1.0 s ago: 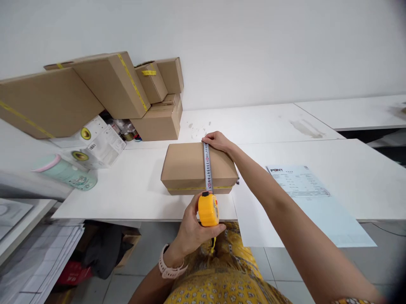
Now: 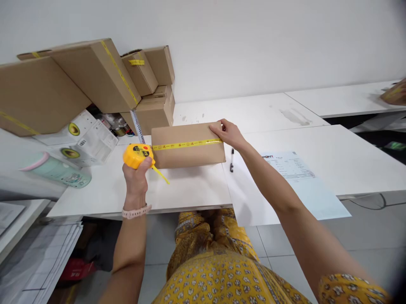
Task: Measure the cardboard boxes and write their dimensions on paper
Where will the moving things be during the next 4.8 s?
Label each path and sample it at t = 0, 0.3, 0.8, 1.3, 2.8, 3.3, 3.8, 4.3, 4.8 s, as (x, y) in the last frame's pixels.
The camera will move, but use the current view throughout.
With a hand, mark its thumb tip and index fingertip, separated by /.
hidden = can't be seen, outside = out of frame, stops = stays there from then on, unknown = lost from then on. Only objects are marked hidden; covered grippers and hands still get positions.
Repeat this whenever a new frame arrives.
yellow tape measure: (138, 157) (180, 180) (184, 173) (187, 176) (197, 184) (185, 178) stops
black and clear pen: (232, 160) (232, 160) (232, 160) (232, 160) (233, 159) (245, 149) (241, 151) (241, 147) (239, 147)
left hand: (152, 158)/(143, 149) (192, 187)/(184, 168) (194, 180)/(190, 167) (197, 183)/(193, 171) (193, 192)/(201, 176) (181, 188)/(188, 172) (232, 175)/(233, 167) stops
right hand: (210, 126)/(215, 130) (209, 125)/(204, 122) (199, 124)/(193, 121) (197, 124)/(192, 123) (236, 154)/(241, 157) (239, 147)/(235, 145) (231, 146)/(229, 151) (227, 151)/(232, 155) (226, 152)/(230, 157)

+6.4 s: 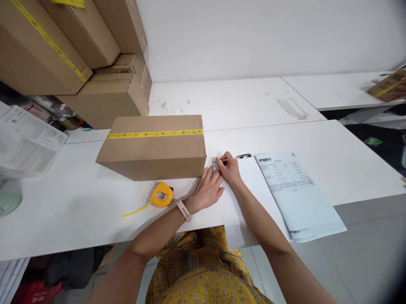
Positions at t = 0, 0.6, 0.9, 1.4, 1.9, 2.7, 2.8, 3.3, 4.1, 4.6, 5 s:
yellow tape measure: (162, 195) (162, 195) (162, 195) (162, 195) (162, 195) (162, 195) (162, 195) (162, 195) (172, 198) (139, 195) (103, 180)
black and clear pen: (234, 158) (234, 158) (234, 157) (235, 158) (236, 157) (236, 157) (236, 157) (236, 157) (226, 171) (231, 192) (231, 192)
left hand: (224, 188)/(224, 176) (223, 188)/(224, 175) (224, 188)/(223, 175) (224, 188)/(224, 176) (224, 188)/(224, 176) (224, 188)/(224, 176) (223, 188)/(224, 176) (224, 188)/(225, 176) (177, 202)/(177, 195) (133, 206)/(122, 192) (59, 199)/(86, 177)
right hand: (217, 158)/(222, 163) (218, 159)/(222, 163) (218, 159)/(222, 163) (218, 158)/(223, 162) (219, 159)/(223, 163) (219, 158)/(224, 162) (219, 158)/(224, 162) (220, 158)/(224, 162) (232, 158)/(224, 152) (202, 144)/(199, 127) (217, 167)/(201, 150)

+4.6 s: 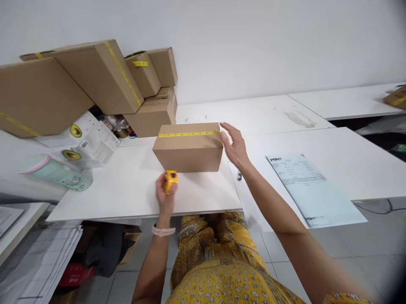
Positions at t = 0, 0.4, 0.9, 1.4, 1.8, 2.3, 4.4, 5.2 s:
small cardboard box with yellow tape: (189, 148) (186, 148) (198, 156) (193, 169) stops
yellow tape measure: (170, 181) (149, 165) (144, 173) (159, 194) (185, 199) (143, 167) (139, 166) (132, 178)
left hand: (172, 179)/(164, 171) (138, 164)/(148, 156) (130, 173)/(146, 161) (148, 201)/(165, 168) (180, 200)/(193, 177) (140, 166)/(156, 162) (133, 160)/(147, 161) (127, 185)/(148, 166)
right hand: (223, 133)/(219, 125) (232, 150)/(220, 143) (230, 154)/(231, 138) (227, 167)/(216, 166) (216, 182)/(201, 191) (243, 147)/(243, 151) unknown

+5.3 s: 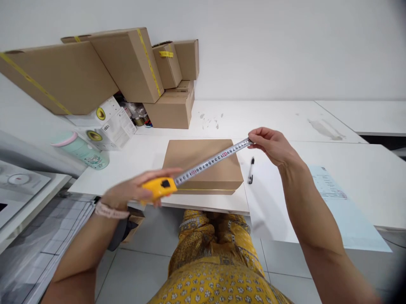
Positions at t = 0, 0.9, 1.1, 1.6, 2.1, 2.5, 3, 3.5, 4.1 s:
small cardboard box with yellow tape: (202, 165) (202, 165) (202, 165) (202, 165) (208, 160) (205, 151) (203, 157) stops
yellow tape measure: (159, 188) (220, 219) (220, 219) (155, 207) (159, 184) (210, 209) (203, 206) (199, 204) (198, 212)
left hand: (157, 198)/(178, 174) (226, 215)/(224, 207) (226, 214)/(226, 207) (155, 212)/(155, 193) (163, 193)/(163, 168) (215, 209)/(216, 197) (204, 198)/(216, 195) (199, 194)/(214, 196) (197, 202)/(212, 202)
right hand: (245, 138)/(247, 140) (209, 141)/(214, 140) (206, 140)/(212, 142) (257, 160)/(244, 154) (237, 145)/(239, 143) (230, 134)/(226, 128) (227, 131)/(220, 125) (217, 133)/(213, 131) (216, 135)/(210, 135)

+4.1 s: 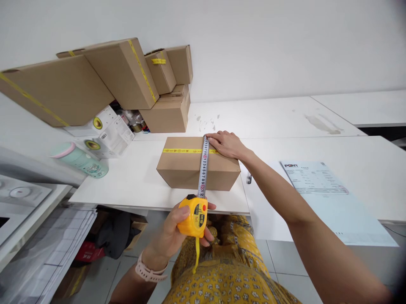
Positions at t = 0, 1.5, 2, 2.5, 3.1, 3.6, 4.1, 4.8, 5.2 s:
small cardboard box with yellow tape: (199, 162) (198, 162) (197, 141) (200, 160) (195, 152) stops
yellow tape measure: (192, 216) (145, 169) (134, 159) (157, 182) (193, 151) (190, 147) stops
black and clear pen: (249, 177) (249, 177) (249, 177) (249, 177) (255, 168) (272, 149) (269, 147) (264, 141) (261, 143)
left hand: (190, 206)/(207, 205) (134, 162)/(146, 159) (117, 153)/(142, 149) (154, 178)/(159, 172) (201, 160)/(193, 141) (242, 198)/(252, 191) (254, 195)/(248, 177) (253, 189)/(247, 171) (252, 188)/(246, 171)

